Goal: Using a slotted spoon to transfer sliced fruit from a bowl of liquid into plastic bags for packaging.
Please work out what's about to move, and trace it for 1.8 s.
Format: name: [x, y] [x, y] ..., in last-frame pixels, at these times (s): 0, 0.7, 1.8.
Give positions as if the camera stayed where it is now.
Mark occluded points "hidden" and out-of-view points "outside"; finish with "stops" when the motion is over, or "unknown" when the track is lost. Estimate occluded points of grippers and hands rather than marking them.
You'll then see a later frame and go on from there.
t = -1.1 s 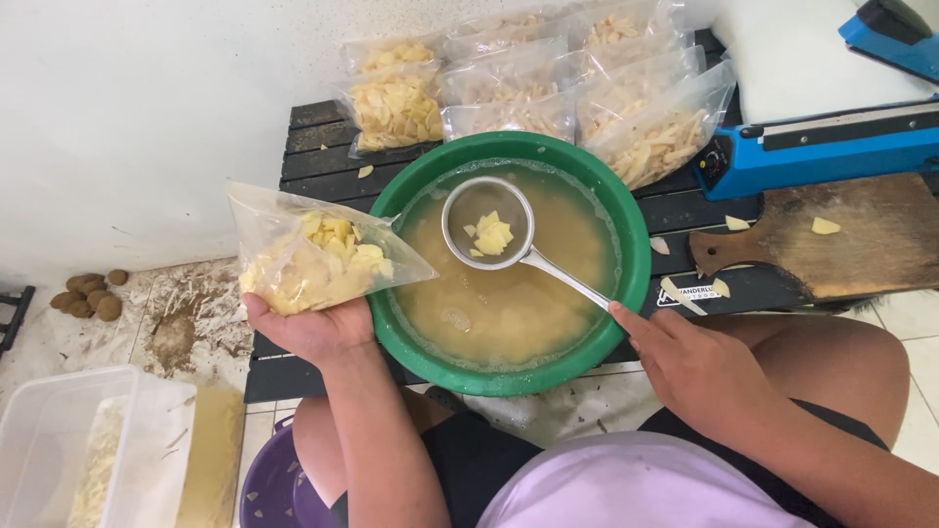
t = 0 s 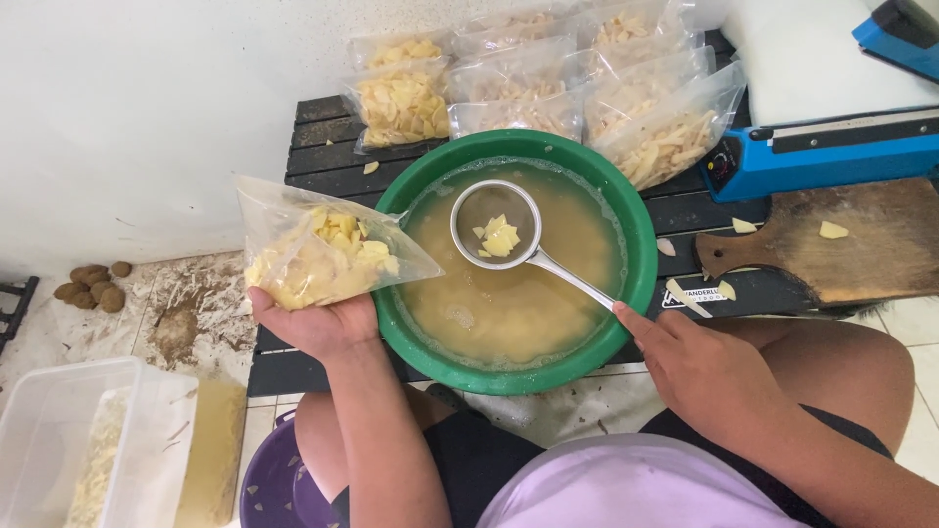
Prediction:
metal strainer spoon: [514, 241] [512, 242] [515, 266]
small clump of yellow fruit slices: [499, 236] [498, 238] [494, 259]

